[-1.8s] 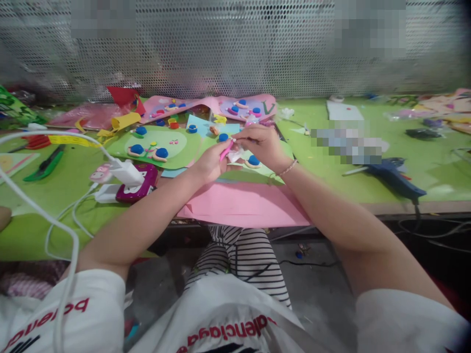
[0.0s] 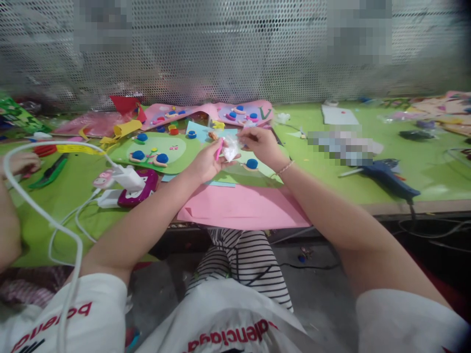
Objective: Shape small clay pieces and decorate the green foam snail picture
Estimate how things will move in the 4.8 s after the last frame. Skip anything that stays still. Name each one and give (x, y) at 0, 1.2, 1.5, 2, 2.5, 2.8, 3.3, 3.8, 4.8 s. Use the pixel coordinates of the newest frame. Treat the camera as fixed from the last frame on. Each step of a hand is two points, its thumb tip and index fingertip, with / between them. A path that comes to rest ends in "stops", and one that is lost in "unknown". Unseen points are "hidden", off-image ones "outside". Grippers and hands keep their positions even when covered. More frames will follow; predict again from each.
small bag of white clay: (230, 151) (228, 160) (226, 159) (226, 155) (225, 160) (223, 160) (223, 155) (227, 157) hidden
right hand: (239, 140)/(237, 139) (236, 156)/(228, 154) (234, 153)/(232, 157) (240, 133)/(239, 138) (233, 153)/(229, 154) (231, 153)/(229, 158) (248, 124)/(248, 130) (235, 142)/(243, 150) unknown

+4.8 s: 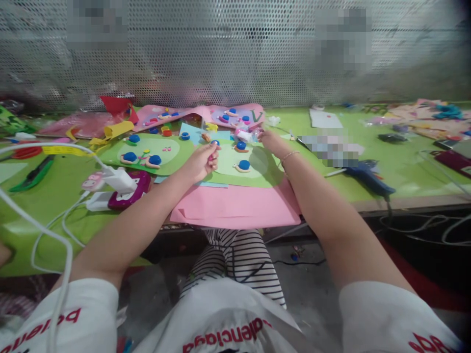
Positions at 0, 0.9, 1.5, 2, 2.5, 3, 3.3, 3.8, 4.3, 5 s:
pink clay snail body: (215, 153) (215, 155) (217, 156) (217, 157) (217, 157) (217, 157) (219, 158) (222, 162) (220, 161) (218, 156)
left hand: (220, 141)/(218, 149) (218, 146)/(222, 151) (221, 147)/(224, 152) (222, 148)/(225, 153) (223, 147)/(225, 153) (223, 148)/(226, 153) (224, 148)/(227, 155) (227, 153)/(229, 161) (226, 153)/(227, 159) (222, 150)/(221, 153)

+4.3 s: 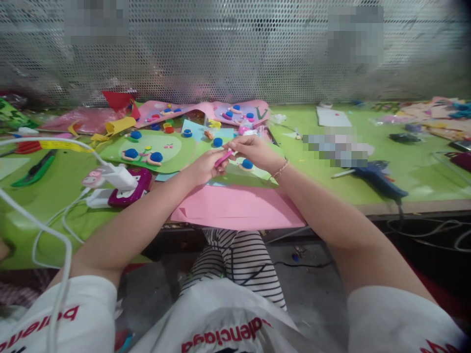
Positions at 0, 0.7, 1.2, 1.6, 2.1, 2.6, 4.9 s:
left hand: (229, 151)/(230, 158) (224, 148)/(224, 151) (223, 139)/(227, 151) (227, 141)/(229, 150) (226, 142)/(227, 151) (232, 150)/(232, 154) (232, 158)/(230, 158)
right hand: (228, 144)/(225, 150) (226, 148)/(224, 144) (224, 149)/(226, 148) (224, 149)/(225, 149) (223, 149)/(227, 150) (227, 148)/(227, 151) (260, 143)/(248, 133)

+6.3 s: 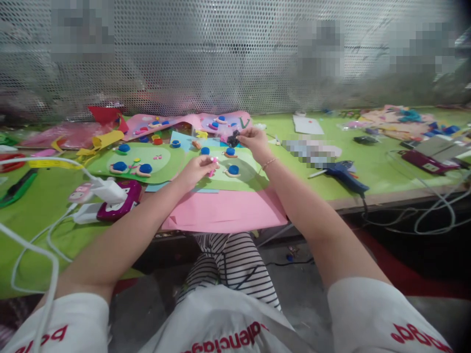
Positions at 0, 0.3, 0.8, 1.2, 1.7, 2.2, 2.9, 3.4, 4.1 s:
small bag of black clay: (233, 139) (219, 153) (211, 158) (211, 160) (218, 162) (221, 169) (218, 170) stops
right hand: (237, 138)/(241, 135) (222, 152)/(226, 141) (219, 158)/(213, 147) (219, 159)/(217, 157) (225, 154)/(218, 157) (224, 163)/(220, 164) (221, 167)/(219, 167) (220, 160)/(221, 159) (221, 143)/(230, 152)

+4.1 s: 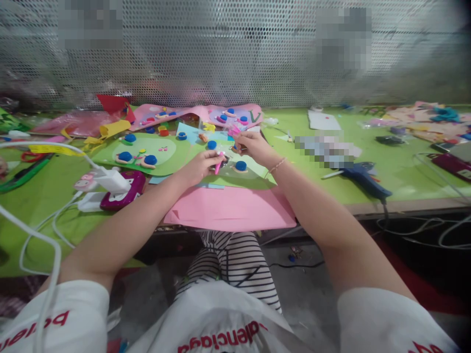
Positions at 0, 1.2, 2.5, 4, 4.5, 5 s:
pink clay snail body: (219, 165) (216, 162) (215, 159) (215, 156) (220, 166) (217, 156)
small bag of black clay: (223, 163) (220, 161) (210, 163) (219, 158) (217, 168) (213, 170)
left hand: (226, 158)/(225, 159) (224, 154)/(223, 160) (220, 149)/(220, 154) (222, 147)/(221, 152) (228, 161)/(226, 165) (225, 152)/(223, 155)
right hand: (229, 136)/(238, 146) (221, 163)/(220, 165) (222, 160)/(218, 163) (229, 127)/(231, 138) (226, 140)/(226, 138) (225, 135)/(228, 144)

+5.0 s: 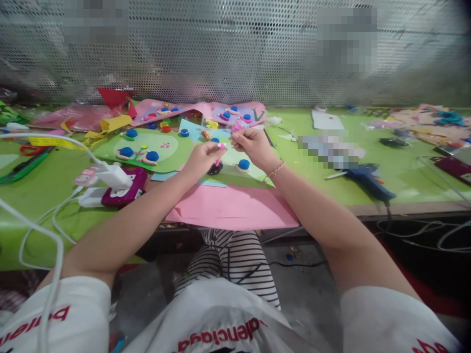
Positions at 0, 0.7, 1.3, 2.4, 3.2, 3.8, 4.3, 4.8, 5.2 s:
pink clay snail body: (220, 154) (222, 157) (221, 156) (222, 155) (219, 154) (213, 145) (217, 149) (222, 156) (221, 156)
small bag of black clay: (216, 168) (217, 169) (217, 169) (218, 171) (215, 173) (217, 162) (225, 146) (227, 153) (226, 151)
left hand: (228, 149)/(226, 153) (231, 150)/(227, 152) (230, 151)/(227, 149) (229, 149)/(224, 149) (227, 142)/(221, 149) (218, 131)/(213, 139) (224, 140)/(219, 142) (228, 148)/(225, 150) (227, 147)/(225, 148)
right hand: (230, 133)/(232, 142) (223, 139)/(224, 146) (225, 138)/(226, 143) (224, 135)/(225, 141) (225, 164)/(224, 165) (229, 155)/(222, 157) (230, 143)/(224, 141) (222, 156)/(225, 159) (221, 152)/(223, 157)

